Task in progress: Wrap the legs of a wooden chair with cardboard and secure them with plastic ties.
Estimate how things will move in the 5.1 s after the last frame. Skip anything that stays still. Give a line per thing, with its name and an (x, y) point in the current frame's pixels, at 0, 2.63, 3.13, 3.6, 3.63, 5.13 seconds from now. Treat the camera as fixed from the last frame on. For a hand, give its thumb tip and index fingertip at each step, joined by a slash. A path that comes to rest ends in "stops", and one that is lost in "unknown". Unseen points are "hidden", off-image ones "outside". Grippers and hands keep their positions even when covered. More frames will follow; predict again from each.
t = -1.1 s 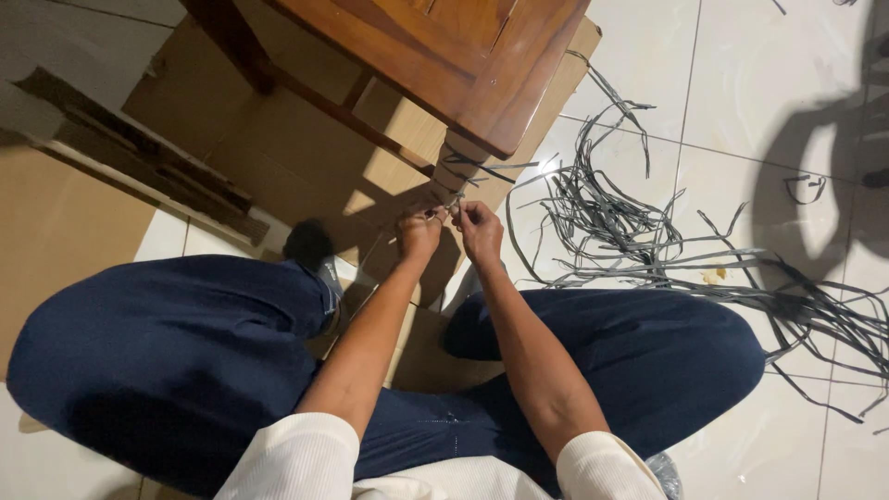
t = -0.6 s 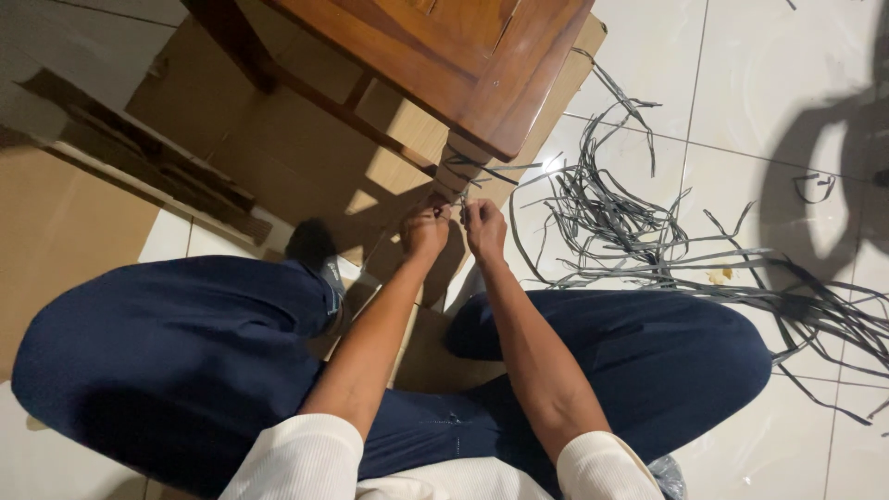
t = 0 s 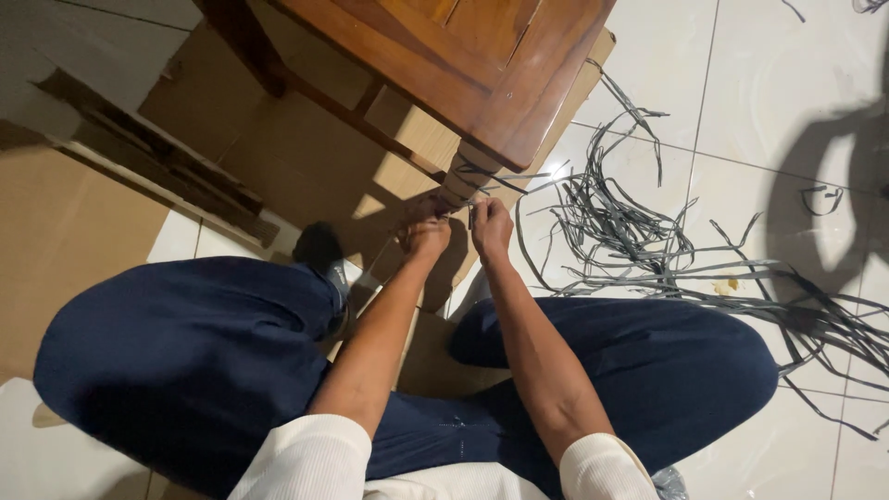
wooden chair: (442, 56) outside outside outside outside (439, 21)
folded cardboard strip: (167, 178) (167, 178) (167, 178) (167, 178) (167, 178) (153, 205)
right hand: (479, 196)/(478, 209) (540, 87)/(531, 48) (639, 3)/outside outside outside (371, 221)/(398, 216)

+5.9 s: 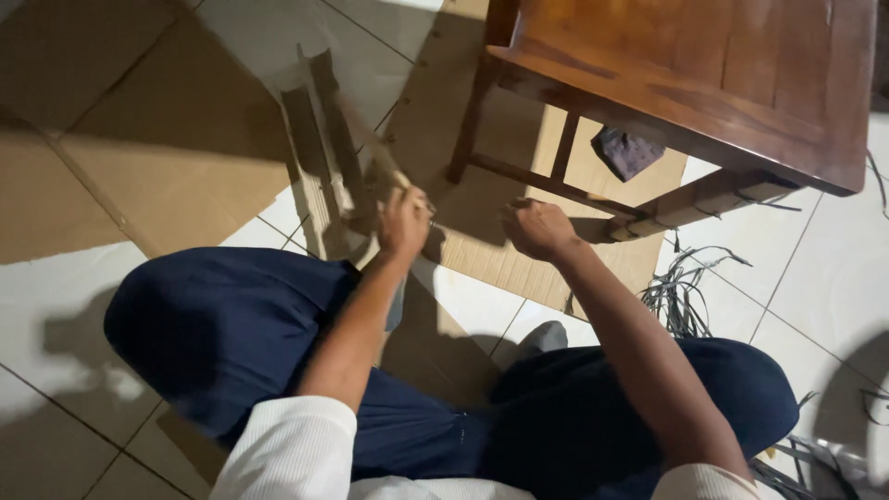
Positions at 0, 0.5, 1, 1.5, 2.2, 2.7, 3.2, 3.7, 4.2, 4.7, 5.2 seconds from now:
folded cardboard strip: (378, 156) (489, 217) (536, 233) (547, 215) (548, 201) (544, 207) (540, 206) (536, 205) (522, 204) (496, 214) (507, 216)
left hand: (423, 209)/(422, 197) (554, 283)/(549, 274) (531, 247)/(542, 238) (505, 204)/(507, 196) (513, 190)/(520, 179) (509, 202)/(518, 182) (508, 198)/(515, 181) (507, 198)/(497, 187) (493, 199)/(480, 193) (459, 225)/(452, 213) (481, 228)/(471, 190)
right hand: (501, 219)/(514, 225) (512, 243)/(517, 237) (591, 249)/(579, 234) (593, 233)/(596, 224) (591, 227)/(595, 199) (578, 226)/(590, 201) (570, 226)/(594, 199) (562, 222)/(595, 198) (558, 216)/(584, 192) (535, 217)/(555, 186) (547, 234)/(574, 197)

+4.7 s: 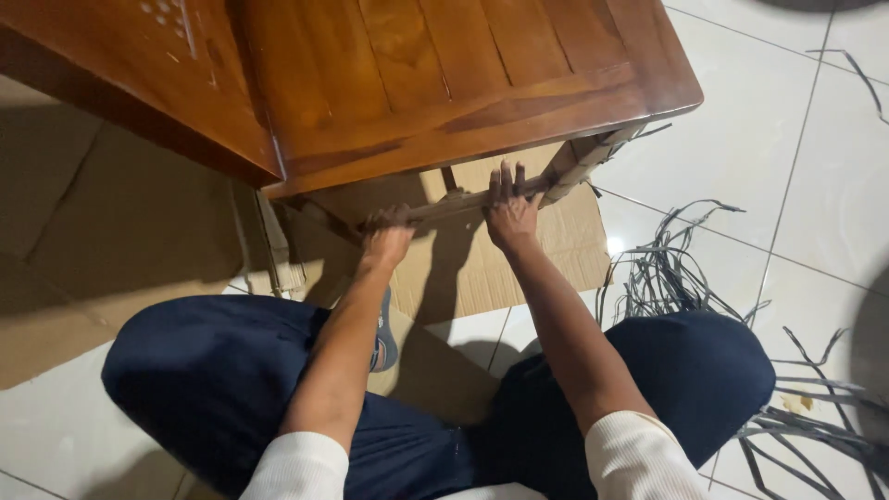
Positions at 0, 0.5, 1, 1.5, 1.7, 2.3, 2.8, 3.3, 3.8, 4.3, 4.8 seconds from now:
dark plastic tie: hidden hidden hidden hidden hidden hidden hidden hidden (633, 279) (599, 252) (527, 261)
left hand: (415, 227)/(406, 216) (434, 226)/(416, 191) (519, 275)/(526, 266) (547, 304)/(547, 298) (548, 305)/(548, 299) (545, 298)/(545, 294) (522, 294)/(523, 290) (531, 293)/(533, 289) (511, 294)/(512, 290) (523, 282)/(521, 277) (526, 260)/(518, 259)
right hand: (485, 204)/(497, 168) (498, 219)/(514, 178) (571, 299)/(584, 281) (607, 335)/(616, 331) (616, 331)/(624, 327) (632, 316)/(634, 314) (639, 300)/(646, 292) (619, 302)/(623, 287) (626, 289)/(629, 284) (579, 280)/(581, 267) (530, 276)/(535, 276)

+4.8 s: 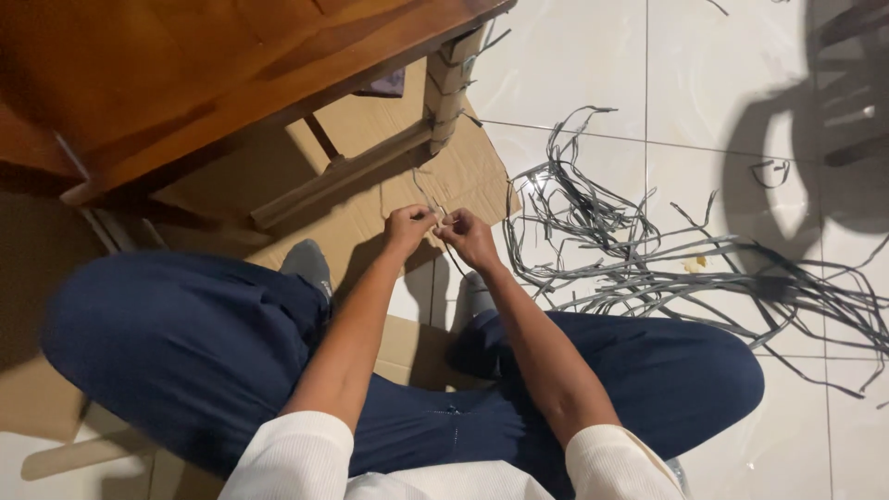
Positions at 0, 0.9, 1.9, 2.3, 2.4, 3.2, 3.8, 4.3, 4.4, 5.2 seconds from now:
folded cardboard strip: (342, 175) (342, 182) (337, 193) (338, 192) (339, 191) (337, 182) (332, 189) stops
dark plastic tie: (436, 215) (438, 213) (424, 194) (426, 199) (428, 199) (424, 153) (409, 164) (422, 170) stops
left hand: (436, 215)/(430, 216) (415, 155)/(411, 140) (425, 144)/(406, 136) (421, 137)/(401, 133) (420, 133)/(401, 132) (419, 147)/(406, 136) (410, 168)/(412, 155) (415, 175)/(409, 166) (413, 181)/(406, 166) (421, 164)/(408, 166)
right hand: (439, 229)/(445, 228) (446, 224)/(448, 231) (431, 156)/(433, 163) (427, 155)/(429, 162) (427, 158)/(427, 165) (432, 138)/(434, 142) (410, 145)/(414, 145) (432, 147)/(421, 154) (445, 154)/(427, 169) (421, 176)/(419, 176)

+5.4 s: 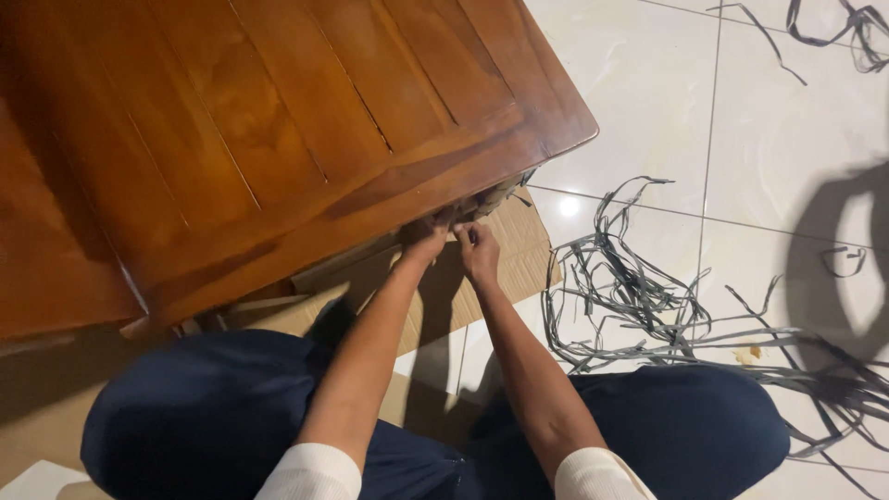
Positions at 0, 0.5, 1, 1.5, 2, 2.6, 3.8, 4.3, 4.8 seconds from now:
left hand: (452, 206)/(440, 200) (457, 213)/(453, 205) (455, 218)/(457, 210) (456, 221)/(456, 210) (453, 213)/(450, 208) (449, 211)/(440, 205) (454, 210)/(442, 206) (452, 214)/(454, 205) (449, 216)/(444, 207)
right hand: (458, 227)/(460, 232) (463, 232)/(459, 229) (460, 237)/(458, 231) (466, 222)/(474, 221) (461, 222)/(461, 222) (469, 218)/(465, 220) (459, 223)/(457, 228) (461, 219)/(459, 225) (461, 218)/(467, 218)

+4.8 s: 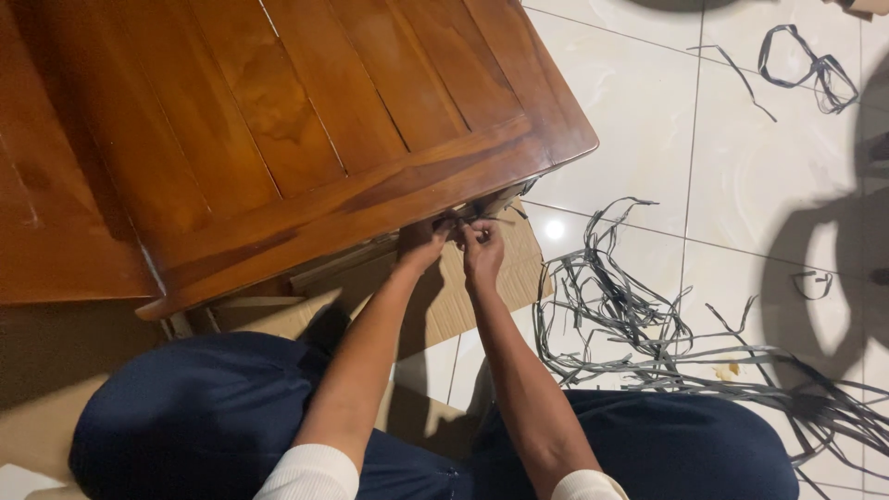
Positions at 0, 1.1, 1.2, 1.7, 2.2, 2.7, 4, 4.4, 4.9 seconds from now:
dark plastic tie: (460, 225) (454, 224) (456, 222) (453, 224) (453, 227) (454, 201) stops
dark plastic tie: hidden hidden hidden hidden hidden hidden (598, 244) (598, 252) (518, 279)
left hand: (453, 222)/(448, 213) (449, 217)/(444, 209) (450, 216)/(446, 211) (450, 219)/(437, 210) (448, 204)/(432, 205) (454, 222)/(439, 196) (487, 316)/(488, 300) (486, 319)/(486, 302) (479, 273)/(478, 283)
right hand: (464, 224)/(470, 225) (458, 228)/(458, 228) (459, 226)/(458, 228) (457, 230)/(458, 229) (460, 240)/(462, 244) (480, 270)/(482, 272) (584, 264)/(592, 243) (583, 272)/(587, 263) (490, 293)/(487, 299)

